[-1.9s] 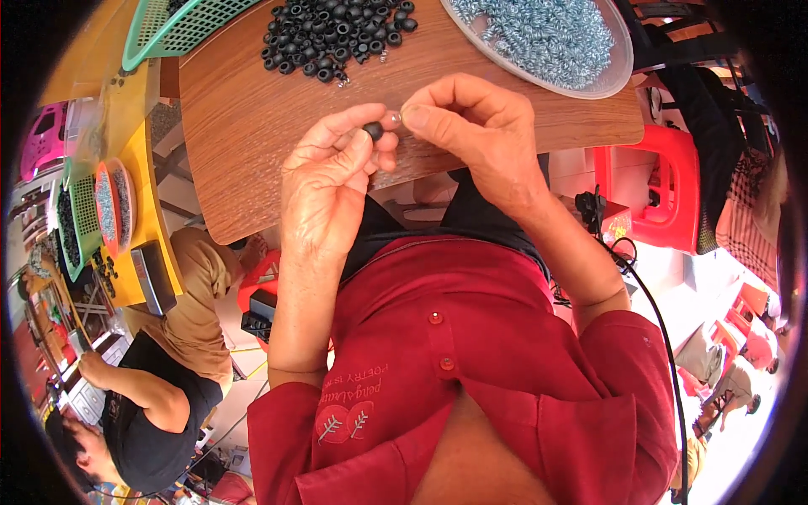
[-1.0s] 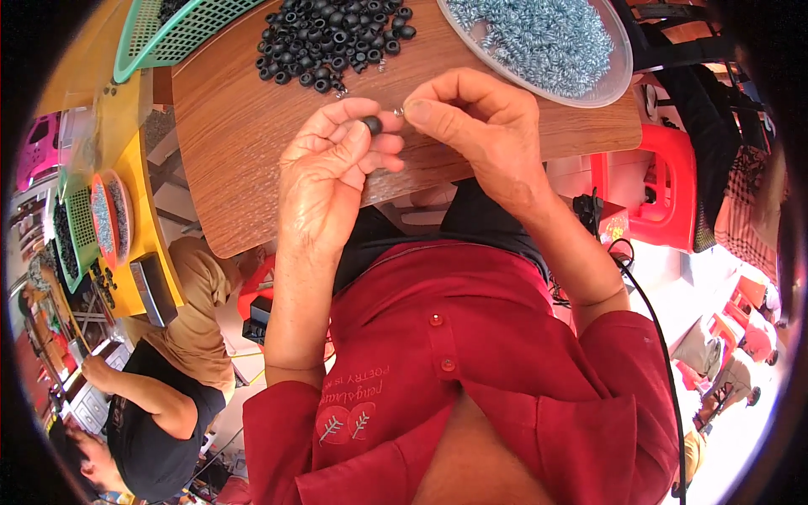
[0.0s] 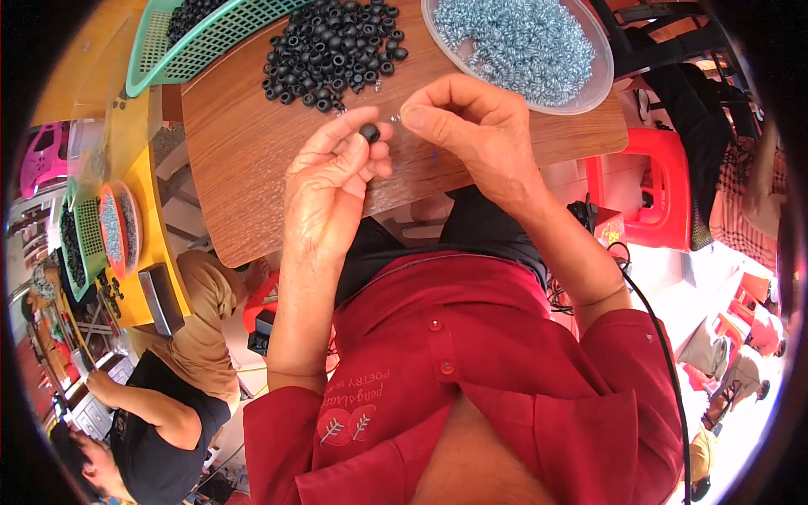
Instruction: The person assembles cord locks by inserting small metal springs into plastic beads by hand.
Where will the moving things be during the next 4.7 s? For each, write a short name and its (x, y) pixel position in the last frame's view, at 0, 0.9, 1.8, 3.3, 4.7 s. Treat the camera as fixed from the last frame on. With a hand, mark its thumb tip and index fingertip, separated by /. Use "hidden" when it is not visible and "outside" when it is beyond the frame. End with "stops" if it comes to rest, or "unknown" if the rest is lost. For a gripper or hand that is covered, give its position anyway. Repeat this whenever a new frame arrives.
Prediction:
black plastic bead: (369, 133) (388, 154) (348, 164) (343, 151) (339, 149)
small metal spring: (395, 119) hidden (351, 163) (346, 151) (342, 148)
small metal spring: (377, 86) (377, 86) (377, 86) (365, 85) (354, 107)
left hand: (357, 136)/(368, 114) (387, 161)/(385, 141) (339, 170)/(350, 152) (329, 154)/(340, 140) (328, 153)/(339, 138)
right hand: (414, 117)/(409, 117) (405, 155)/(405, 156) (373, 145)/(381, 145) (381, 107)/(384, 94) (371, 94)/(364, 87)

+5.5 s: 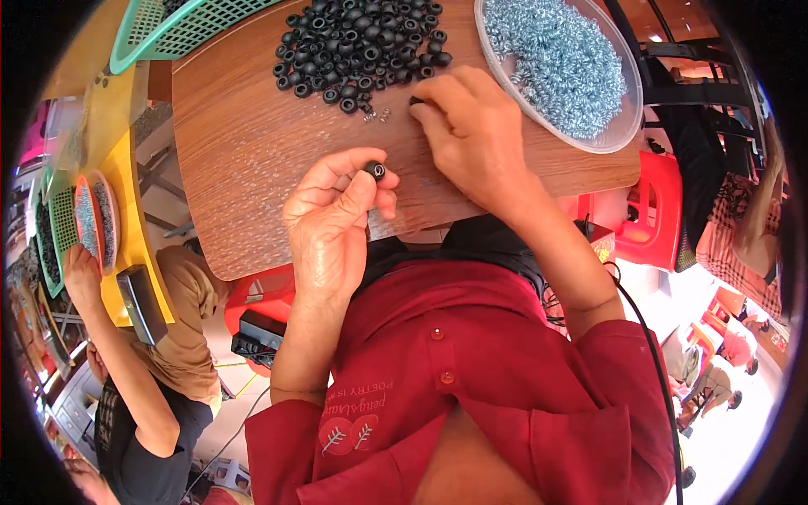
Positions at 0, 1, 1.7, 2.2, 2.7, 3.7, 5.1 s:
black plastic bead: (374, 170) (424, 167) (430, 172) (433, 162) (436, 181) (434, 169) (422, 170)
small metal spring: (379, 170) hidden hidden hidden (442, 182) hidden hidden
black cord lock plunger: (415, 101) (442, 192) (451, 186) (458, 177) (467, 191) (450, 175) hidden
left hand: (365, 177)/(375, 158) (419, 177)/(420, 147) (423, 180)/(427, 153) (427, 170)/(419, 142) (435, 190)/(431, 156) (430, 176)/(432, 156) (414, 173)/(390, 140)
right hand: (426, 114)/(427, 108) (458, 207)/(459, 186) (458, 208)/(473, 192) (466, 200)/(480, 188) (485, 202)/(476, 205) (469, 177)/(460, 181) (436, 182)/(409, 166)

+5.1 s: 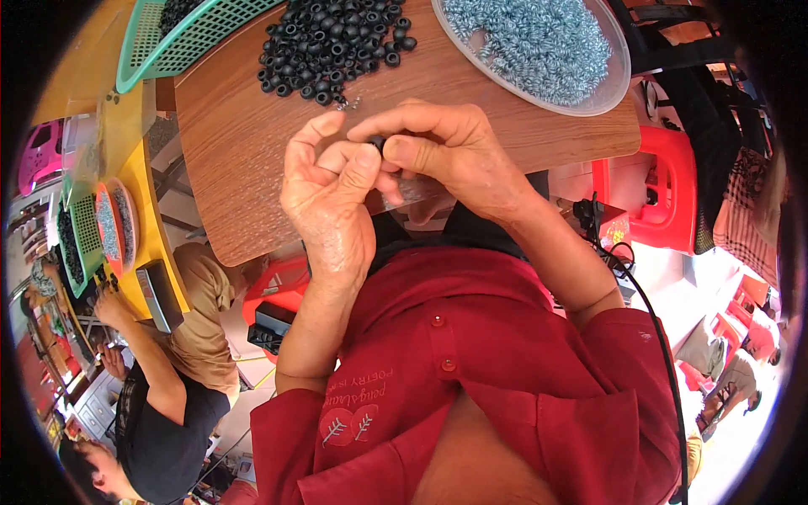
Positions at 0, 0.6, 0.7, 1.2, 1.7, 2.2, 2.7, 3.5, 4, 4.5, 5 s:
black plastic bead: (376, 145) (407, 152) (403, 154) outside hidden hidden hidden hidden hidden hidden hidden
black plastic bead: hidden hidden hidden hidden (303, 105) (317, 130) (335, 137) (326, 147) (323, 144) (340, 148) (372, 144)
small metal spring: (356, 102) (356, 102) (356, 102) (356, 102) (356, 102) (356, 102) (356, 102) (356, 102) (354, 105) (362, 116) (370, 128)
left hand: (365, 148)/(348, 122) (410, 166)/(387, 134) (406, 166)/(385, 134) (312, 117)/(310, 96) (319, 114)/(305, 98) (303, 132)/(316, 121) (325, 144)/(336, 124) (315, 149)/(330, 135) (316, 148)/(328, 133) (341, 156)/(339, 135) (360, 153)/(371, 135)
right hand: (389, 154)/(363, 143) (413, 152)/(399, 159) (411, 153)/(397, 159) outside unknown

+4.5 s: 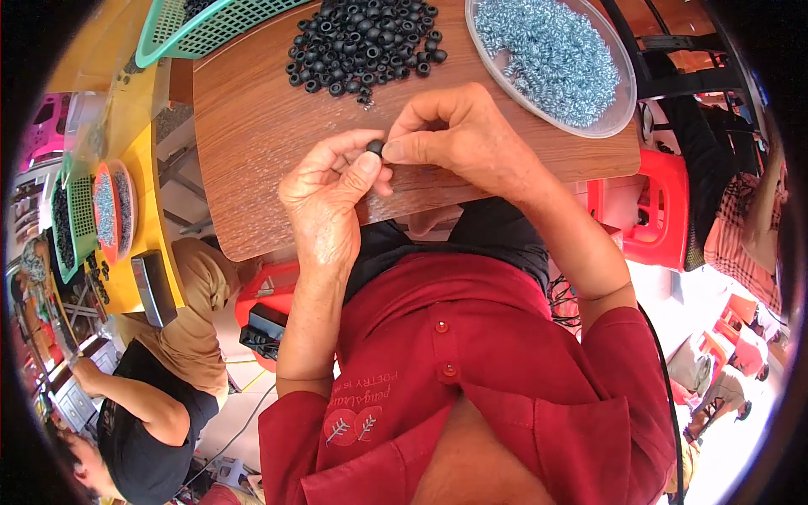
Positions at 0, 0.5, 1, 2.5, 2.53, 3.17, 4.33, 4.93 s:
black plastic bead: (375, 149) (408, 149) (412, 145) (390, 139) (388, 138) (378, 143) (333, 150) (355, 132)
small metal spring: (394, 120) (403, 133) (412, 146) (394, 140) (393, 139) (383, 143) (339, 150) hidden
black cord lock plunger: (364, 98) (364, 98) (364, 98) (364, 98) (364, 98) (364, 98) hidden (364, 141)
left hand: (376, 157)/(375, 136) (398, 155)/(407, 140) (403, 149)/(414, 136) (382, 142)/(392, 132) (381, 142)/(391, 132) (368, 146)/(378, 135) (322, 157)/(331, 143) (348, 140)/(352, 123)
right hand: (393, 150)/(401, 153) (427, 157)/(438, 163) (524, 60)/(523, 59) (415, 103)/(415, 91) (413, 101)/(412, 89) (433, 85)/(434, 71) (379, 118)/(374, 111) (377, 149)/(370, 137)

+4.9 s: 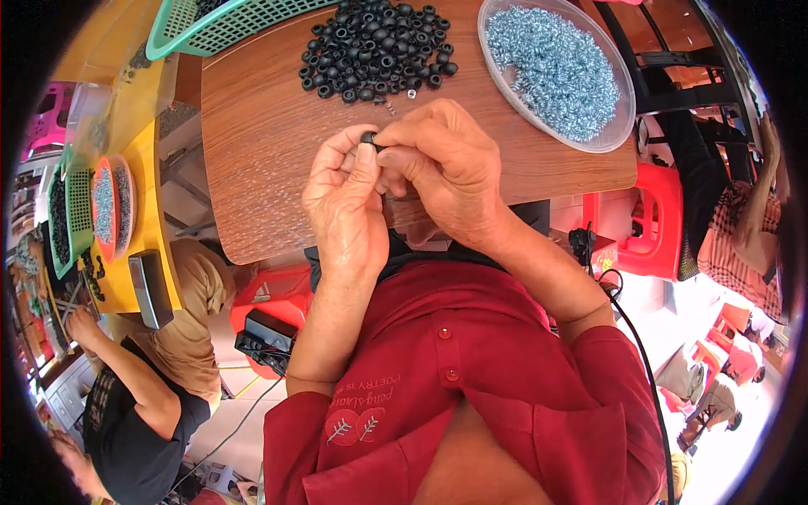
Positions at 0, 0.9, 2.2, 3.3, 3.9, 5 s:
black plastic bead: (370, 139) (384, 142) (303, 101) (390, 144) (412, 146) (419, 161)
black cord lock plunger: (380, 148) (401, 161) (426, 128) (402, 145) (423, 149) hidden
left hand: (364, 146)/(366, 130) (378, 153)/(373, 135) (295, 106)/(305, 101) (388, 152)/(384, 131) (413, 152)/(410, 135) (415, 170)/(399, 144)
right hand: (392, 157)/(386, 145) (407, 175)/(411, 154) (432, 136)/(432, 125) (412, 147)/(409, 139) (428, 144)/(419, 135) (432, 172)/(412, 157)

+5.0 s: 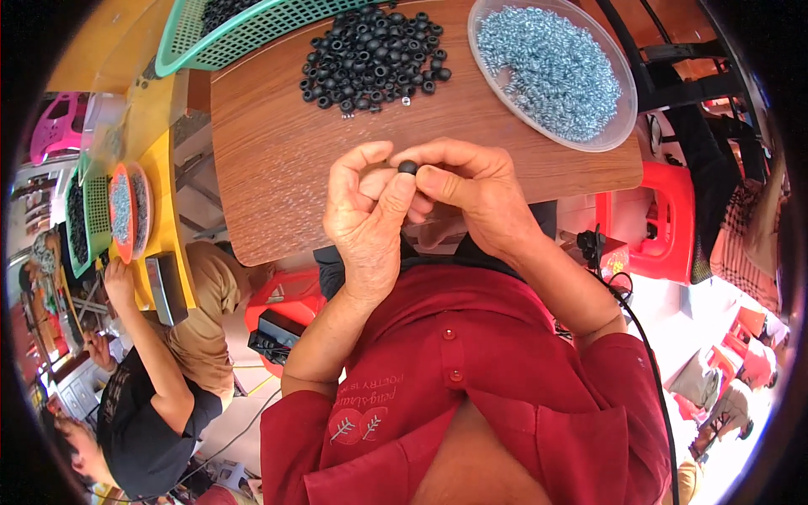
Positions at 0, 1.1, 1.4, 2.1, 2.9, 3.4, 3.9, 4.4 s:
black plastic bead: hidden hidden (317, 108) (375, 147) (372, 167) (329, 168) (321, 167) (321, 164)
small metal spring: (347, 116) (347, 116) (347, 116) (347, 116) (347, 116) (359, 114) (372, 112) hidden
left hand: (404, 177)/(389, 152) (322, 117)/(313, 106) (304, 112)/(317, 110) (357, 148)/(375, 136) (361, 170)/(376, 157) (318, 173)/(330, 160) (309, 171)/(322, 160) (310, 169)/(323, 158)
right hand: (420, 178)/(401, 164) outside outside (389, 141)/(375, 134) (382, 136)/(382, 133) (349, 143)/(356, 133) (393, 135)/(393, 129) (368, 130)/(369, 127)

